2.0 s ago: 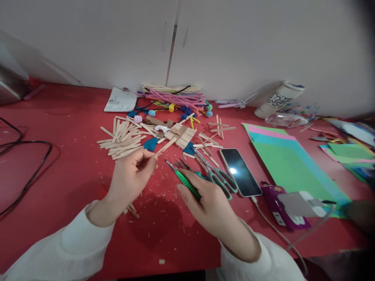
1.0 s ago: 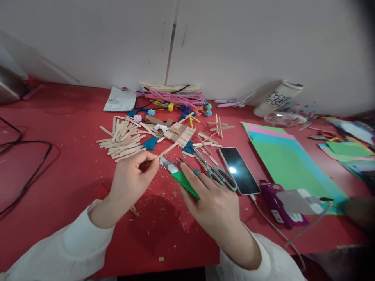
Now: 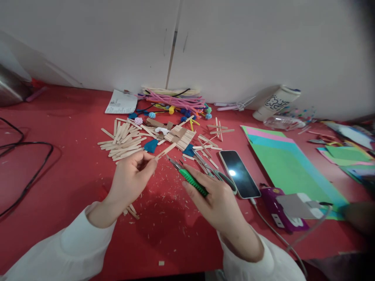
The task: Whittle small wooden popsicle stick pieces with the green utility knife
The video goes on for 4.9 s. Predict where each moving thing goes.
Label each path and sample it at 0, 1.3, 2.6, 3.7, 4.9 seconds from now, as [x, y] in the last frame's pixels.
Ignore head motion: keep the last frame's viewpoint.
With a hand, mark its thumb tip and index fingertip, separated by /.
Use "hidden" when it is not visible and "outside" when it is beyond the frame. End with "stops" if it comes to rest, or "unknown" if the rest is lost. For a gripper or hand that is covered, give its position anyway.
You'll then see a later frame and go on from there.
green utility knife: [188, 177] [202, 165] [184, 178] [178, 184] [174, 182]
notched wooden popsicle stick: [163, 153] [177, 179] [159, 159] [160, 170] [160, 170]
left hand: [155, 161]/[154, 169] [176, 181]/[172, 187] [157, 162]/[155, 168] [155, 170]/[156, 173] [154, 170]/[158, 172]
right hand: [189, 184]/[184, 166] [189, 170]/[188, 170] [181, 183]/[177, 180] [179, 188]/[171, 173] [178, 189]/[171, 174]

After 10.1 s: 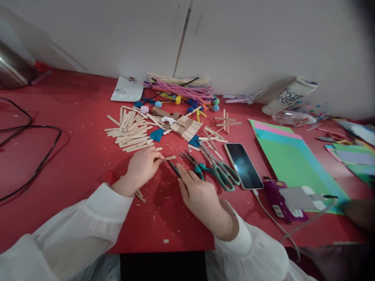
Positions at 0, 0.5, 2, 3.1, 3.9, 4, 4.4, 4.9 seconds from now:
green utility knife: [177, 172] [175, 171] [193, 155] [183, 168] [181, 171] [181, 172] [178, 173] [175, 172]
left hand: [160, 159]/[163, 161] [159, 159]/[163, 161] [171, 160]/[167, 164] [162, 156]/[160, 159] [160, 158]/[157, 163] stops
right hand: [182, 180]/[178, 165] [182, 181]/[175, 165] [184, 149]/[188, 154] [182, 171]/[178, 161] [183, 176]/[179, 167] [185, 177]/[179, 165] [184, 180]/[172, 162] [182, 180]/[171, 162]

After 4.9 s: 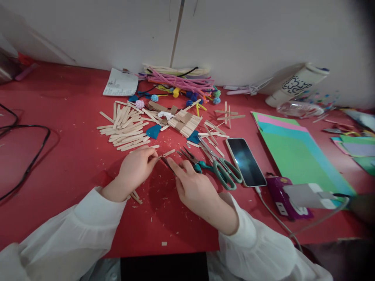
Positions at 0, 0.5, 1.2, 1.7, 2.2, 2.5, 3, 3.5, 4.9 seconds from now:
green utility knife: [173, 171] [176, 173] [176, 173] [180, 169] [179, 171] [179, 171] [185, 172] [186, 173] hidden
right hand: [180, 179]/[169, 160] [180, 181]/[165, 162] [181, 179]/[165, 166] [183, 178]/[169, 165] [182, 178]/[167, 166] [183, 178]/[168, 166] [189, 179]/[171, 163] [186, 177]/[176, 159] unknown

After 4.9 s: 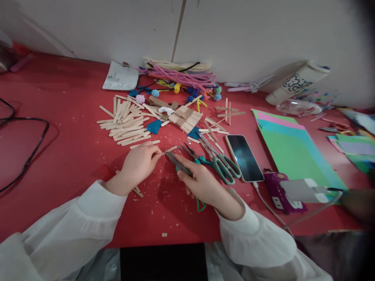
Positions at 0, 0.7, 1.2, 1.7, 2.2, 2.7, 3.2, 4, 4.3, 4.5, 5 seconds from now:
green utility knife: hidden [182, 170] [181, 170] [181, 169] [181, 170] [178, 170] [178, 171] [182, 163] [185, 163] [185, 168] [184, 162]
notched wooden popsicle stick: [165, 152] [165, 152] [165, 152] [165, 152] [166, 153] [165, 152] [165, 153] [164, 143] [165, 142] stops
left hand: [158, 154]/[159, 159] [158, 154]/[158, 158] [158, 154]/[158, 158] [158, 154]/[158, 158] [158, 154]/[158, 158] [157, 154]/[157, 158] [158, 155]/[158, 159] [158, 145]/[156, 150] [159, 144]/[157, 148] stops

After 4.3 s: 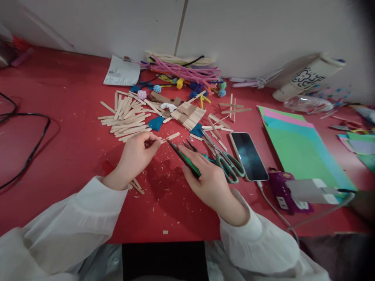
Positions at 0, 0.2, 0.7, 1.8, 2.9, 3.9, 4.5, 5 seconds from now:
green utility knife: [187, 161] [186, 165] [185, 159] [190, 157] [194, 155] [195, 153] [194, 163] [195, 153]
notched wooden popsicle stick: [166, 139] [167, 139] [169, 139] [163, 146] [166, 136] [166, 133] [167, 135] [170, 136]
left hand: [160, 141]/[158, 145] [160, 141]/[159, 144] [163, 142]/[161, 145] [158, 147]/[158, 150] [168, 142]/[164, 146] [165, 140]/[165, 138] [164, 140]/[164, 143] [166, 142]/[162, 149]
right hand: [188, 166]/[179, 147] [189, 166]/[176, 150] [192, 168]/[173, 154] [192, 163]/[184, 145] [192, 161]/[185, 140] [194, 161]/[188, 138] [194, 162]/[180, 146] [199, 162]/[182, 147]

